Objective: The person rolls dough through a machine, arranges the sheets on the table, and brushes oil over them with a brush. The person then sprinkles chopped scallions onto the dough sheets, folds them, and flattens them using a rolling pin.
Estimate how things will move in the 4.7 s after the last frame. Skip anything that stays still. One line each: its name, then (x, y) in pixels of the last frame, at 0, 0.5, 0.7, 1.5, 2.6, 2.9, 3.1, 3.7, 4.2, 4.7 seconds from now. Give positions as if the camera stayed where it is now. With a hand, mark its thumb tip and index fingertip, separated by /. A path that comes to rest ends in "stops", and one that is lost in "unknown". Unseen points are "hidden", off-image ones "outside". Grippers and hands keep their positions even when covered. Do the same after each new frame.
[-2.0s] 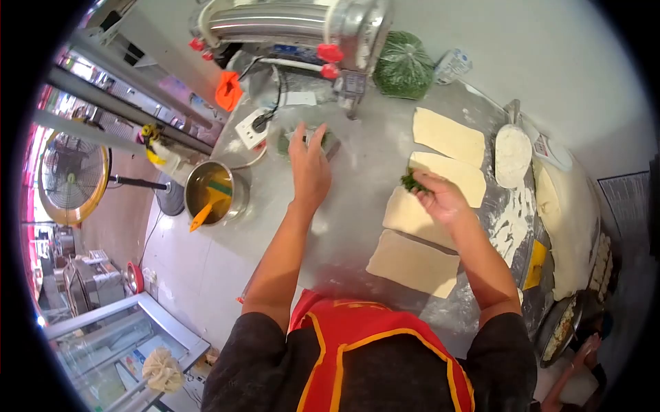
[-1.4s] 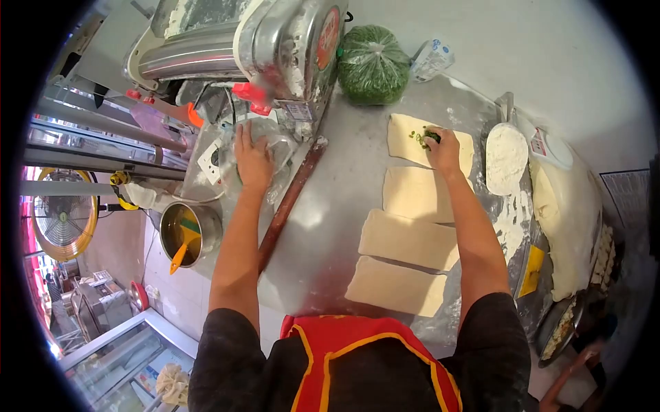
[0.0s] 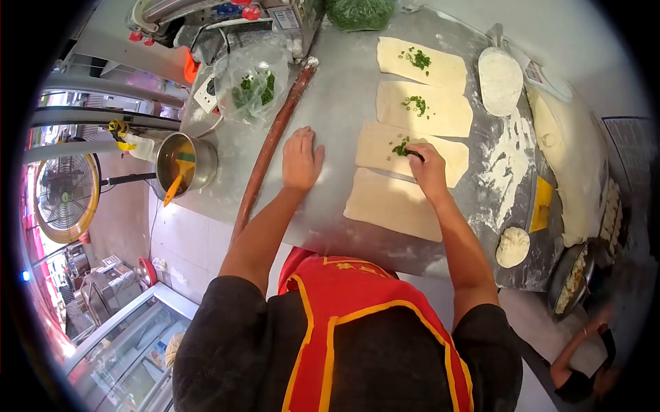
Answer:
handful of chopped scallions: (407, 150) (394, 199) (397, 203) hidden hidden hidden hidden hidden hidden hidden
left hand: (319, 148)/(312, 131) (320, 148)/(312, 132) (320, 149)/(312, 133) (319, 145)/(311, 128) (319, 149)/(312, 133) (318, 151)/(312, 135) (319, 151)/(313, 135) (401, 173)/(408, 155) (414, 121)/(419, 100) (421, 81)/(420, 63)
right hand: (413, 156)/(411, 146) (391, 197)/(388, 191) (408, 209)/(406, 199) (429, 59)/(427, 56) (359, 221)/(377, 200) (376, 222)/(398, 202) (383, 178)/(399, 157) (423, 149)/(436, 130) (437, 130)/(446, 113) (437, 88)/(442, 73)

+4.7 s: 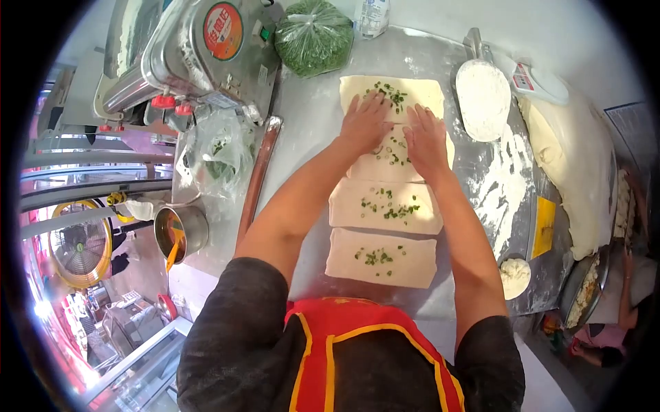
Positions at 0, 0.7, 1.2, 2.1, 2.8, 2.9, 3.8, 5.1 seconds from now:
rectangular dough sheet: (382, 259) (382, 259) (382, 259) (386, 265) (366, 259) (365, 261) (367, 256) (341, 259)
left hand: (389, 123)/(387, 101) (405, 192)/(411, 182) (431, 247)/(439, 242) (425, 256)/(427, 252) (375, 248)/(384, 249) (371, 248)/(381, 249) (364, 288)/(363, 286) (326, 260)/(325, 259)
right hand: (406, 130)/(410, 110) (460, 207)/(471, 191) (450, 276)/(456, 269) (427, 282)/(436, 280) (382, 277)/(385, 276) (393, 281)/(395, 276) (406, 278)/(420, 266) (335, 261)/(338, 238)

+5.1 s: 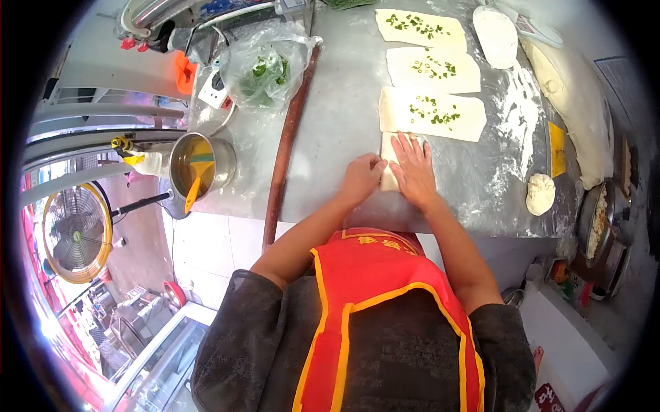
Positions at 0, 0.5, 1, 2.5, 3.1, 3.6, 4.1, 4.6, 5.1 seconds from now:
rectangular dough sheet: (432, 113) (432, 113) (432, 113) (438, 114) (419, 110) (418, 109) (418, 110) (398, 106) (404, 109)
left hand: (385, 163)/(380, 166) (388, 163)/(381, 159) (386, 161)/(381, 158) (404, 110)/(403, 108) (393, 103)/(392, 102) (410, 124)/(410, 119) (437, 123)/(436, 108) (389, 109)/(378, 102) (403, 111)/(387, 107)
right hand: (393, 165)/(395, 139) (417, 166)/(432, 150) (406, 167)/(402, 143) (485, 131)/(488, 126) (449, 106)/(449, 101) (419, 122)/(427, 95) (444, 112)/(448, 115) (401, 113)/(394, 97) (411, 107)/(410, 104)

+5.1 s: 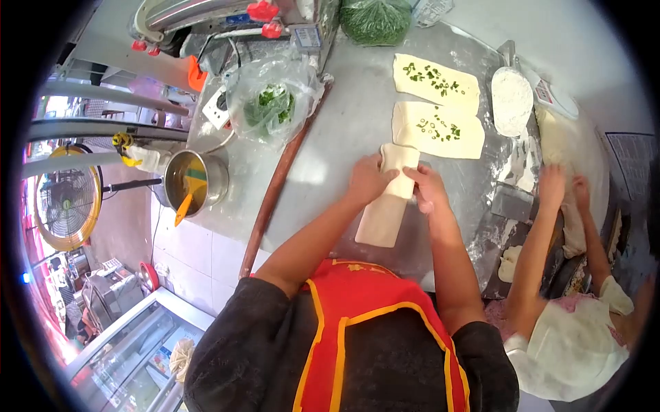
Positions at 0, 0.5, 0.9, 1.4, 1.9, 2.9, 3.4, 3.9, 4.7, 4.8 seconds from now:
rectangular dough sheet: (399, 168) (366, 74) (360, 74) stops
rectangular dough sheet: (438, 130) (438, 130) (437, 129) (427, 123) (425, 121) (408, 125) (421, 154) stops
left hand: (396, 172)/(382, 163) (356, 81)/(345, 69) (401, 133)/(393, 113) (432, 154)/(436, 133) (444, 152)/(442, 128) (397, 126)/(387, 118) (410, 100)/(401, 94) (414, 77)/(410, 76) (422, 91)/(426, 78) (440, 92)/(444, 77)
right hand: (406, 169)/(406, 164) (456, 109)/(465, 101) (475, 135)/(479, 133) (450, 133)/(460, 129) (446, 133)/(454, 133) (408, 124)/(412, 118) (444, 135)/(450, 136) (471, 94)/(480, 95) (452, 82)/(457, 83) (448, 80)/(451, 84)

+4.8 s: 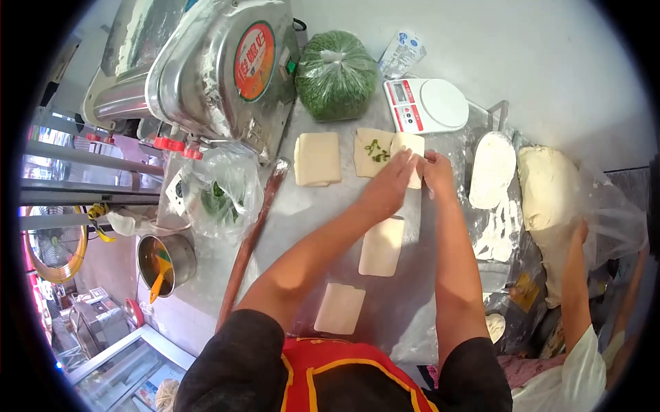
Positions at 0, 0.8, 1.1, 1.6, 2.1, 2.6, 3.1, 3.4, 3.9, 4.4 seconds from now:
rectangular dough sheet: (390, 153) (375, 152) (380, 151) (373, 153) (377, 162) (392, 149) (395, 155) (394, 137) (387, 135) (396, 125)
white digital kitchen scale: (426, 105) (426, 105) (426, 105) (426, 105) (426, 105) (426, 105) (443, 117) stops
left hand: (404, 178)/(410, 159) (366, 152)/(356, 137) (372, 150)/(363, 135) (367, 173)/(356, 159) (369, 170)/(355, 163) (381, 136)/(378, 124) (386, 145)/(380, 140) (380, 125)/(380, 107) (364, 180)/(359, 164) (375, 250)/(372, 243)
right hand: (416, 157)/(420, 159) (385, 158)/(389, 152) (390, 157)/(389, 152) (386, 138)/(391, 124) (373, 148)/(376, 133) (432, 137)/(430, 140) (445, 133)/(442, 135) (437, 143)/(441, 139) (395, 155)/(407, 132) (375, 250)/(379, 238)

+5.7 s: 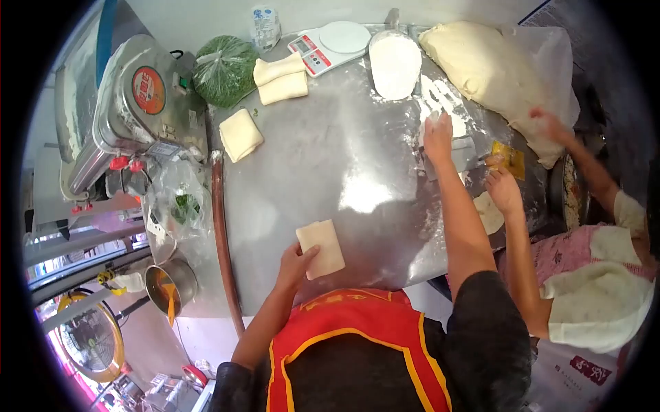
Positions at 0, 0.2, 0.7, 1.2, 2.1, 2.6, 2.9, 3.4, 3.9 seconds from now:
rectangular dough sheet: (321, 248) (322, 248) (305, 234) (332, 217) (316, 228) (310, 213) (314, 223) (322, 227) (320, 229)
left hand: (317, 247)/(313, 242) (319, 249)/(311, 239) (305, 229)/(306, 218) (337, 219)/(328, 193) (315, 249)/(311, 231) (313, 216)/(305, 193) (276, 214)/(269, 197) (305, 235)/(304, 223) (235, 280)/(218, 271)
right hand: (426, 119)/(442, 112) (352, 168)/(367, 143) (346, 206)/(351, 182) (332, 213)/(337, 186) (338, 241)/(334, 226) (312, 215)/(315, 188) (287, 258)/(287, 230) (333, 236)/(331, 218) (306, 230)/(304, 204)

